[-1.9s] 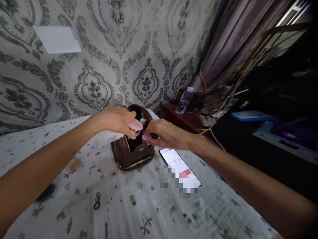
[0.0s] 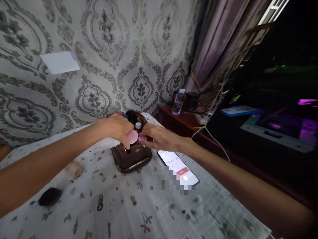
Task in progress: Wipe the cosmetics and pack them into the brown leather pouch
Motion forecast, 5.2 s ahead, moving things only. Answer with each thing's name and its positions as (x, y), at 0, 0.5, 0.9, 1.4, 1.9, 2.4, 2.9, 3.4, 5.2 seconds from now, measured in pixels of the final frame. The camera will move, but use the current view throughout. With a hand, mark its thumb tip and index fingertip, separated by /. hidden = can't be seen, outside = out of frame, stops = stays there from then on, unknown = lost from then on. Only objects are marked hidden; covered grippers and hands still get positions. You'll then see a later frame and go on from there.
round pink compact: (132, 137) (130, 139) (129, 137) (129, 137) (131, 134) (129, 135) (135, 115) (135, 119) (148, 110)
white wipe: (106, 144) (106, 144) (106, 144) (97, 158) (101, 158) (101, 137) (100, 133) (100, 134) hidden
left hand: (129, 150)/(128, 134) (125, 150)/(129, 137) (126, 148)/(128, 134) (113, 136)/(108, 131) (118, 135)/(112, 130) (119, 119)/(120, 121) (124, 127)/(121, 126) (125, 130)/(120, 130) unknown
right hand: (141, 141)/(141, 143) (141, 141)/(142, 144) (141, 140)/(141, 142) (135, 130)/(137, 118) (130, 140)/(132, 127) (127, 145)/(125, 127) (129, 123)/(133, 113) (130, 127)/(132, 116) (142, 112)/(145, 106)

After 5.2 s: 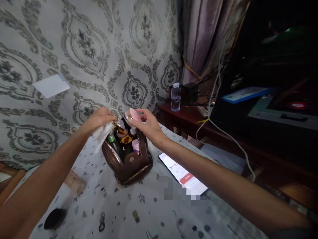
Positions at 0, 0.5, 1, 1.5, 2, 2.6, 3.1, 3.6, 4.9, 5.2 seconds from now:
round pink compact: (133, 116) (117, 117) (109, 125) (111, 132) (112, 132) (112, 132) (112, 132) (112, 132) hidden hidden
glittery gold rectangular case: hidden (103, 116) (92, 122) (92, 122) (107, 121) (127, 113) (124, 117) (128, 113) (121, 144) (117, 144)
white wipe: hidden (88, 125) (82, 134) (83, 134) (97, 132) hidden hidden hidden (110, 186) (110, 186)
right hand: (127, 120)/(134, 112) (111, 124)/(116, 110) (108, 134)/(108, 124) (112, 134)/(110, 133) (96, 109)/(102, 115) (131, 109)/(134, 112) (126, 112)/(130, 114) (129, 110)/(133, 112) (121, 141)/(121, 135) (118, 144)/(118, 140)

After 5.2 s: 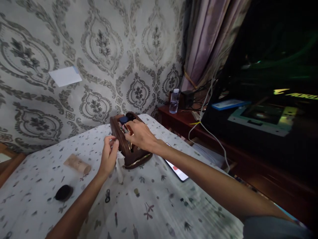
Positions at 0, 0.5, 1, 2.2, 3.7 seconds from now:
left hand: (117, 140)/(116, 139) (118, 141)/(116, 139) (118, 140)/(116, 139) (118, 141)/(116, 140) (118, 140)/(114, 132)
right hand: (128, 133)/(127, 130) (131, 130)/(129, 125) (127, 134)/(123, 124) (126, 132)/(125, 129) (139, 125)/(138, 117)

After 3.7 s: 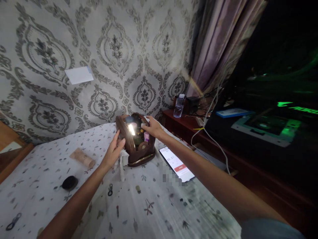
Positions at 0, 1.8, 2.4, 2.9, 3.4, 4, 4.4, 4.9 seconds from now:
white wipe: (123, 163) (123, 162) (120, 161) (121, 161) (121, 160) (121, 161) (121, 161) (79, 161)
left hand: (125, 138)/(120, 130) (126, 138)/(123, 130) (126, 138)/(122, 130) (126, 138)/(122, 130) (126, 138)/(122, 130) (126, 138)/(122, 130) (126, 138)/(122, 130) (82, 144)/(82, 140)
right hand: (144, 126)/(143, 118) (143, 125)/(140, 116) (137, 125)/(135, 121) (130, 118)/(134, 119) (134, 116)/(133, 115) (128, 120)/(125, 119) (131, 119)/(128, 120) (134, 111)/(128, 110)

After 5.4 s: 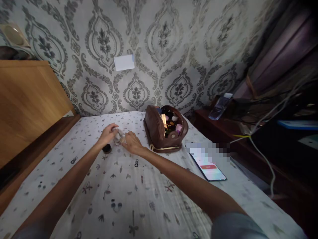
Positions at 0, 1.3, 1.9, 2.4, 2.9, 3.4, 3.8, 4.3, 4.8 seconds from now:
white wipe: (118, 136) (103, 146) (100, 153) (99, 153) (105, 150) (103, 151) (109, 151) (102, 159) (101, 168)
round black-lidded jar: (107, 149) (108, 149) (104, 148) (105, 147) (110, 148) (109, 150) (113, 150) (107, 154) (105, 161)
left hand: (118, 130)/(118, 128) (104, 147)/(103, 151) (104, 149)/(106, 145) (105, 148)/(103, 150) (103, 153)/(108, 145) (107, 151)/(110, 147) (106, 157)/(112, 146) (102, 150)/(113, 151) (103, 151)/(105, 165)
right hand: (122, 143)/(122, 140) (104, 154)/(108, 149) (101, 153)/(102, 142) (104, 151)/(104, 141) (103, 153)/(106, 145) (106, 156)/(108, 146) (105, 156)/(111, 149) (106, 156)/(109, 149) (101, 169)/(104, 155)

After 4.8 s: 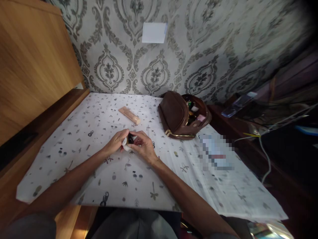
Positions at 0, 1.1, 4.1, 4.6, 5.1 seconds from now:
white wipe: (126, 144) (128, 136) hidden (125, 126) hidden
beige cosmetic tube: (130, 115) (130, 115) (130, 114) (135, 131) (135, 141)
left hand: (129, 129)/(128, 142) (134, 137)/(131, 136) unknown
right hand: (126, 145)/(128, 133) (128, 145)/(133, 135) (135, 123)/(139, 117) (135, 134)/(136, 132) (136, 146)/(138, 143)

